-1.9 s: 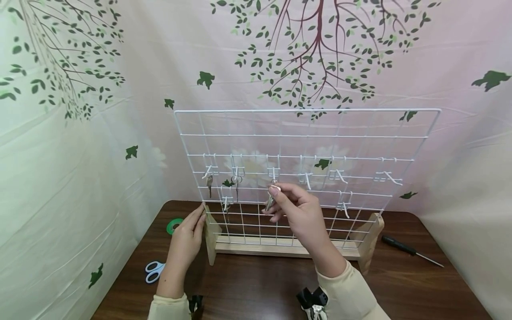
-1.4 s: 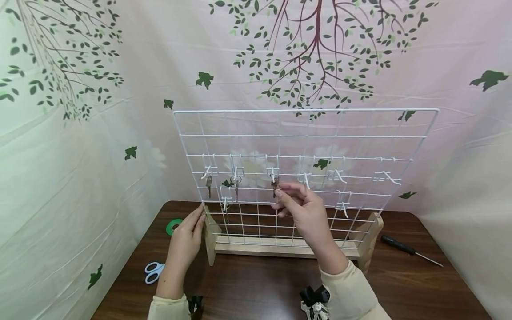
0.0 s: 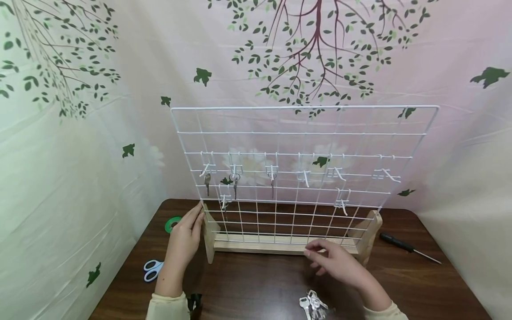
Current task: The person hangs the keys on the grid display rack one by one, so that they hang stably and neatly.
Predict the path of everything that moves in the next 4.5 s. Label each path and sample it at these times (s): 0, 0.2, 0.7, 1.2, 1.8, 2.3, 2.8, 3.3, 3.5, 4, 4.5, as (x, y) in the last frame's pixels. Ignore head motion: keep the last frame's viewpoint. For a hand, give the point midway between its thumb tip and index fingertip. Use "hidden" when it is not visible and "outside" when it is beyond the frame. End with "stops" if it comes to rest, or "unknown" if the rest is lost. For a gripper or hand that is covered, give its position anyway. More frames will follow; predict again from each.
silver key with ring: hidden hidden hidden hidden (317, 310) (317, 310) (314, 306) (311, 301) (310, 299) (309, 298) (306, 286)
right hand: (310, 254) (312, 269) (319, 284) (318, 295) (320, 302) (321, 303) (320, 304) (320, 304) (320, 304) (317, 304) (310, 289)

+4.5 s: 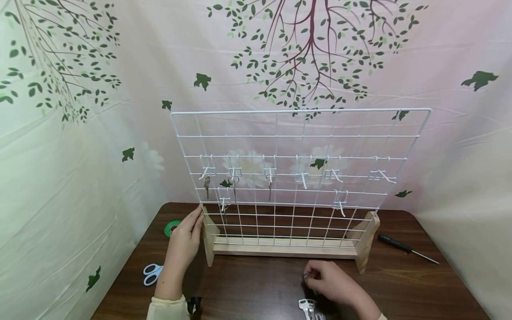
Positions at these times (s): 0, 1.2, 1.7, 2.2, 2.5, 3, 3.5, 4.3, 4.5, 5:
silver key with ring: (306, 283) (298, 256) (300, 228) (301, 208) (300, 203) (300, 197) (302, 189) stops
right hand: (310, 286) (301, 248) (305, 220) (306, 199) (306, 194) (304, 192) (305, 198) (304, 248) (305, 266) (309, 298)

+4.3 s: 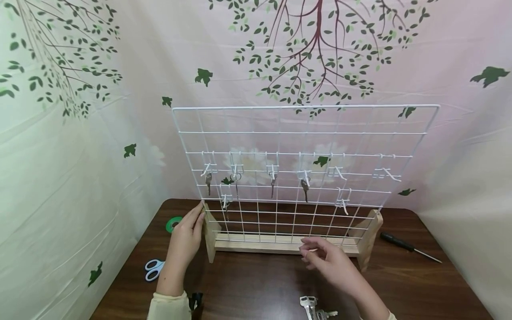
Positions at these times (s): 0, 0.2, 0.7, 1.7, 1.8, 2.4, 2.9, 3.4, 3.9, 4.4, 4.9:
silver key with ring: (306, 304) (306, 304) (307, 306) (304, 307) (304, 307) (303, 306) (303, 303) (302, 299) (298, 294) (296, 284) (290, 281)
right hand: (306, 250) (306, 267) (310, 299) (309, 312) (309, 312) (306, 309) (305, 306) (304, 303) (300, 299) (296, 286) (294, 278)

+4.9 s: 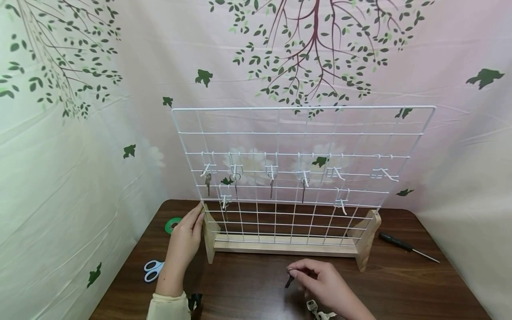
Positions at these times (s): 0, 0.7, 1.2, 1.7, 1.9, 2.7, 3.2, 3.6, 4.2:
silver key with ring: (290, 279) (299, 258) (313, 239) (332, 215) (336, 204) (336, 194) (331, 188) stops
right hand: (294, 276) (305, 254) (323, 232) (343, 209) (348, 198) (345, 187) (342, 186) (352, 190) (349, 223)

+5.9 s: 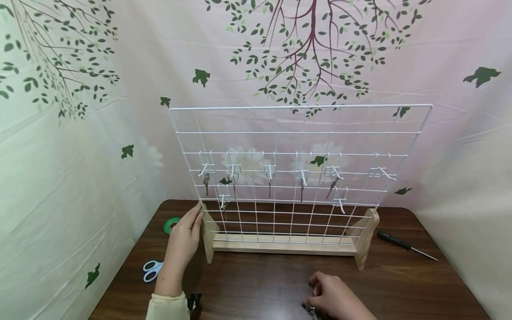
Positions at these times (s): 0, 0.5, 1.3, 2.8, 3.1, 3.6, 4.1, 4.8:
silver key with ring: (310, 308) (309, 306) (309, 304) (302, 290) (303, 283) (307, 281) (311, 273) (325, 253)
right hand: (310, 297) (312, 308) (314, 311) (306, 292) (309, 283) (310, 279) (315, 266) (334, 243)

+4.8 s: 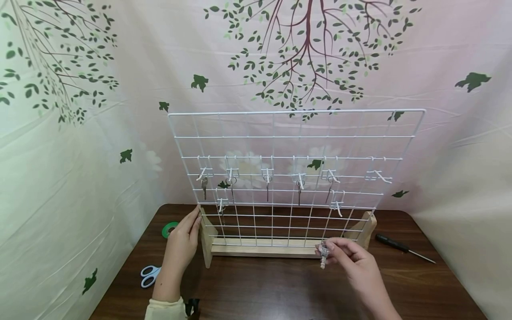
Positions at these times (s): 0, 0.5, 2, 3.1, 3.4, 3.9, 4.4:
silver key with ring: (323, 254) (342, 242) (333, 222) (335, 217) stops
right hand: (332, 245) (347, 229) (343, 215) (333, 232) (324, 256) (323, 288) (326, 311)

